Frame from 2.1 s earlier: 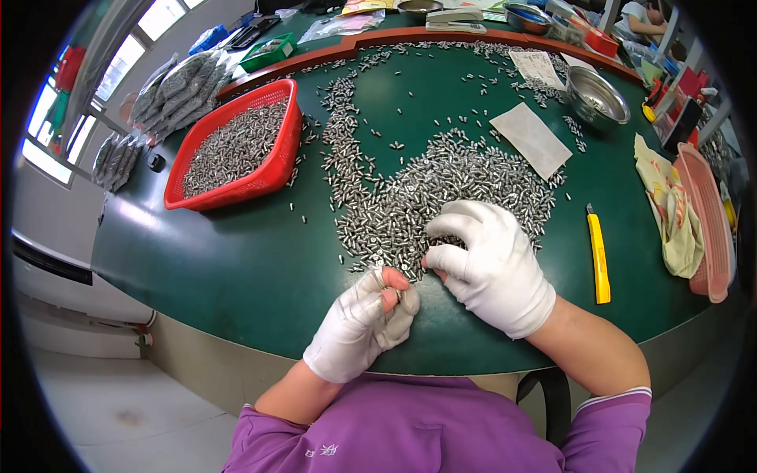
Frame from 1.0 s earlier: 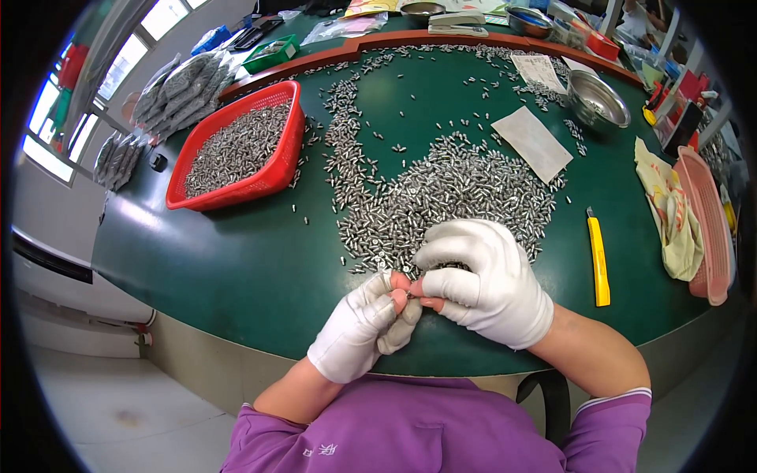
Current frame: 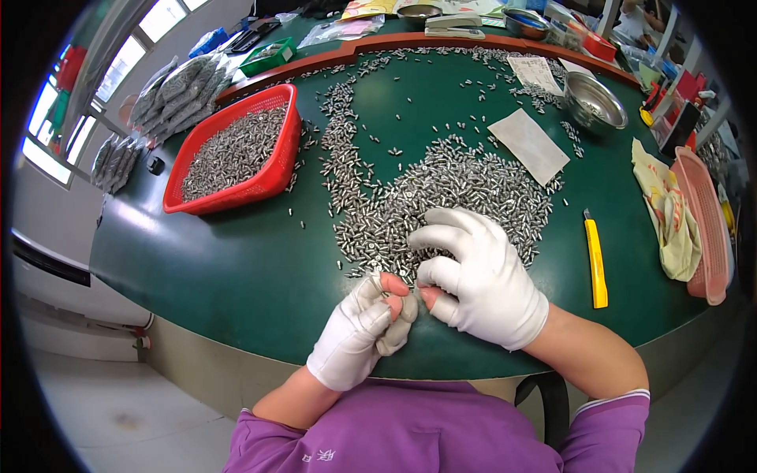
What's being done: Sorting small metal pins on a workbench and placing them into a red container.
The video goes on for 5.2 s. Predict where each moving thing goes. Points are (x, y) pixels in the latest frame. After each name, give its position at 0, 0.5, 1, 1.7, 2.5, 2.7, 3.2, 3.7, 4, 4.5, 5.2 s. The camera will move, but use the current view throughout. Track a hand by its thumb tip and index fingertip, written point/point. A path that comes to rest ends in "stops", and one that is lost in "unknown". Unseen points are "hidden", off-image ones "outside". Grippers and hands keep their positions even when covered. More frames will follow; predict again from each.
right hand: (430, 292)/(432, 279) (426, 304)/(428, 287) (452, 276)/(449, 266) (422, 306)/(421, 289) (438, 278)/(437, 265) (446, 268)/(444, 255) (439, 282)/(437, 270) (428, 300)/(424, 281) (425, 297)/(423, 279) (450, 266)/(451, 253) (435, 291)/(439, 276)

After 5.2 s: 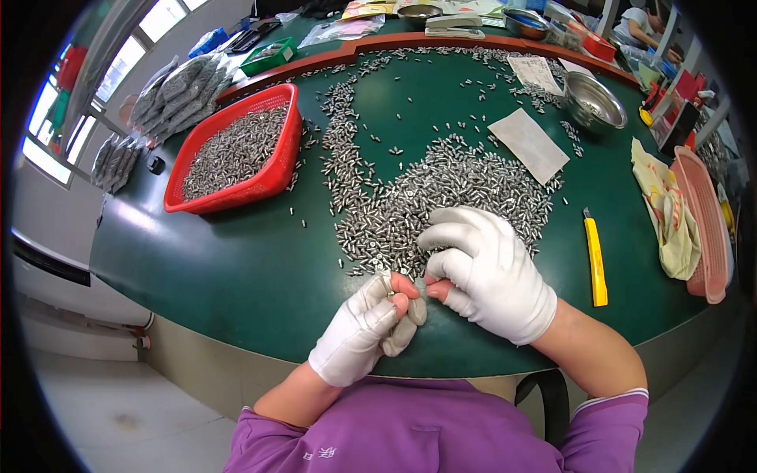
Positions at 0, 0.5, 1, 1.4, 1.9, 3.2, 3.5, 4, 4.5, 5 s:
yellow utility knife: (595, 258) (595, 258) (595, 258) (595, 258) (595, 258) (596, 251) (626, 278) (463, 368) (444, 361) (444, 361)
handful of small metal pins: (392, 294) (402, 296) (402, 296) (402, 294) (268, 161) hidden hidden hidden hidden hidden
left hand: (399, 295)/(411, 292) (398, 295)/(406, 297) (396, 293)/(406, 297) (401, 296)/(407, 295) (256, 143)/(266, 147) (397, 340)/(397, 330) (397, 342)/(396, 331) (391, 339)/(391, 334) stops
right hand: (435, 290)/(439, 274) (424, 303)/(426, 282) (424, 302)/(426, 282) (432, 287)/(431, 271) (436, 282)/(430, 269) (592, 272)/(611, 242) (610, 298)/(618, 283) (468, 397)/(472, 351) (459, 395)/(442, 352) (460, 398)/(441, 353)

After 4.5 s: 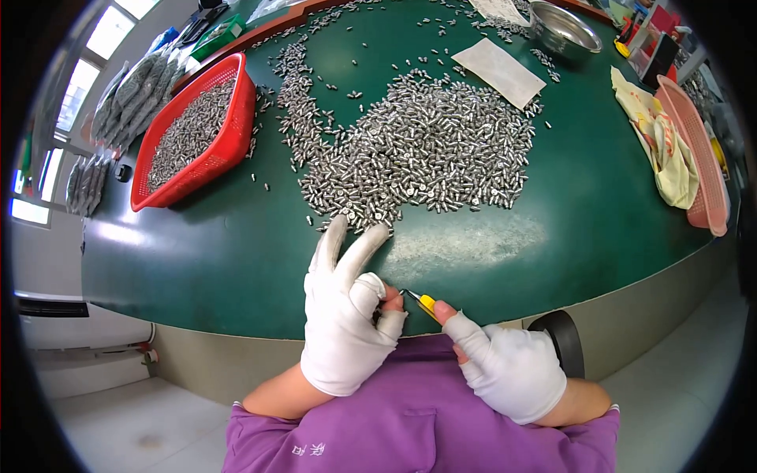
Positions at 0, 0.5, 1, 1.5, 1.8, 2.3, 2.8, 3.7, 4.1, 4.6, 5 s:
yellow utility knife: (440, 313) (440, 314) (441, 314) (592, 193) (588, 180) (594, 189) stops
small metal pin: (401, 292) (401, 293) (401, 295) (379, 282) (381, 279) hidden hidden hidden hidden hidden hidden
left hand: (382, 294)/(376, 294) (384, 300)/(377, 296) (387, 302)/(381, 298) (376, 288)/(369, 282) (381, 286)/(370, 276) (391, 284)/(382, 270) (387, 252)/(402, 234) (414, 260)/(429, 251) (432, 259)/(439, 272) (419, 250)/(432, 265) (428, 261)/(428, 261)
right hand: (463, 351)/(436, 304) (465, 354)/(435, 305) (470, 352)/(436, 304) (600, 242)/(593, 188) (584, 218)/(587, 180) (467, 238)/(451, 203) (505, 215)/(499, 179) (472, 259)/(475, 244) (456, 272)/(452, 247) (502, 227)/(500, 210) (502, 225)/(501, 208)

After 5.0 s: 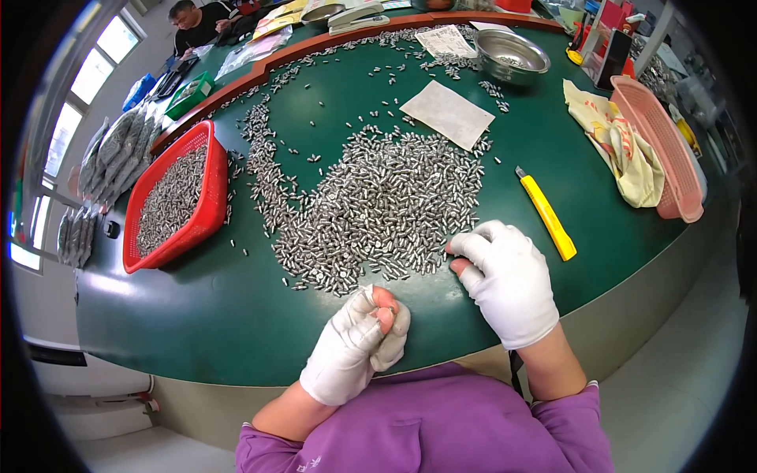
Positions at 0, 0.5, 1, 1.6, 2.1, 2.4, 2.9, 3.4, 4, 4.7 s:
yellow utility knife: (548, 214) (548, 214) (548, 214) (548, 214) (548, 214) (543, 211) (489, 313) (418, 354) (412, 353) (545, 215)
small metal pin: hidden hidden (464, 272) (438, 318) (397, 345) (387, 339) (373, 329) (378, 339) (380, 340) (332, 325)
left hand: (386, 311)/(389, 310) (375, 306)/(391, 308) (237, 257)/(234, 240) (328, 309)/(323, 286) (399, 355)/(390, 345) (366, 335)/(362, 328) (366, 336)/(363, 329) (368, 347)/(364, 347) (366, 351)/(361, 350) (337, 328)/(318, 316)
right hand: (460, 264)/(457, 250) (455, 264)/(458, 258) (467, 279)/(474, 268) (431, 320)/(439, 306) (396, 352)/(395, 330) (527, 238)/(541, 200) (506, 329)/(502, 299) (449, 384)/(415, 345) (449, 382)/(408, 344) (548, 248)/(542, 212)

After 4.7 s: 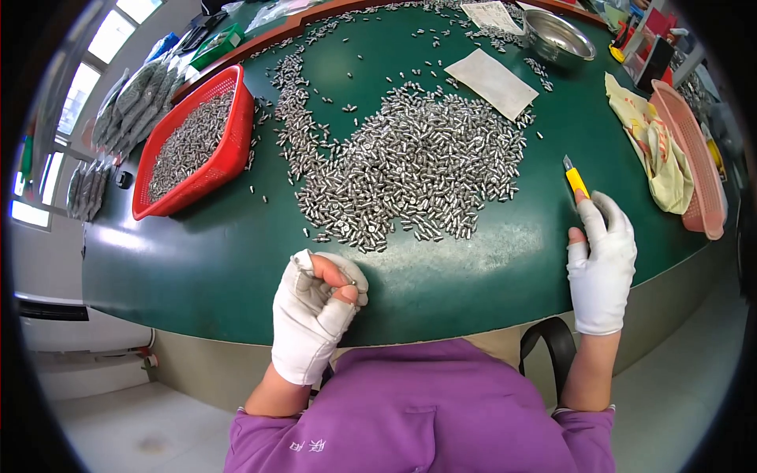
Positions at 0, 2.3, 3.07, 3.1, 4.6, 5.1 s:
left hand: (358, 287)/(340, 272) (395, 282)/(394, 281) (353, 263)/(361, 262) (352, 267)/(360, 263) (381, 233)/(395, 224) (377, 218)/(386, 219)
right hand: (580, 233)/(580, 194) (422, 290)/(414, 273) (479, 295)/(467, 282) (515, 279)/(506, 267) (395, 230)/(390, 216) (409, 225)/(399, 211)

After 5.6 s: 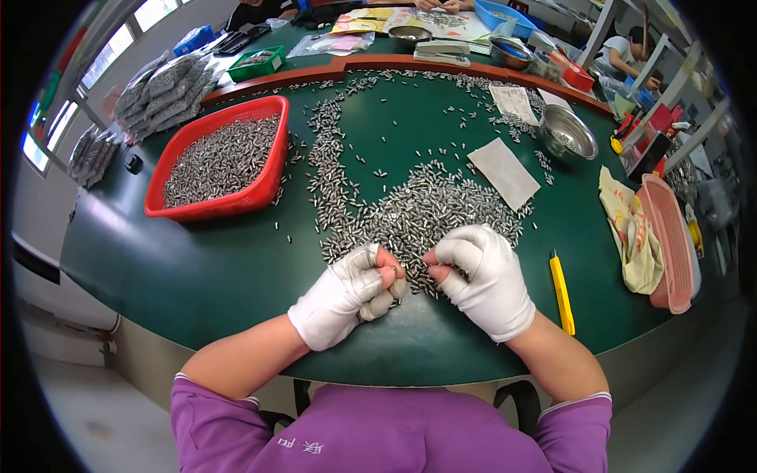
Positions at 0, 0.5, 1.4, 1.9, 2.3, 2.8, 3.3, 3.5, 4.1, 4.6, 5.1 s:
yellow utility knife: (562, 293) (562, 293) (562, 289) (559, 310) (428, 380) (407, 375) (404, 373) (404, 371) (554, 262) (555, 271) (555, 271)
small metal pin: hidden hidden (376, 320) (376, 333) (369, 345) (369, 352) (369, 354) (369, 351) (339, 312) hidden hidden
left hand: (391, 271)/(396, 272) (392, 279)/(396, 279) (372, 324)/(367, 321) (369, 341)/(368, 333) (358, 350)/(360, 345) (364, 357)/(357, 356) (365, 359)/(357, 358) (366, 358)/(356, 356) (332, 313)/(339, 314) (345, 311)/(353, 296) (368, 307)/(374, 300)
right hand: (435, 271)/(435, 262) (435, 275)/(432, 264) (557, 290)/(574, 257) (557, 334)/(562, 316) (440, 406)/(436, 359) (429, 400)/(408, 364) (431, 402)/(408, 363) (433, 401)/(406, 362) (553, 289)/(553, 257) (428, 280)/(402, 260) (439, 305)/(435, 289)

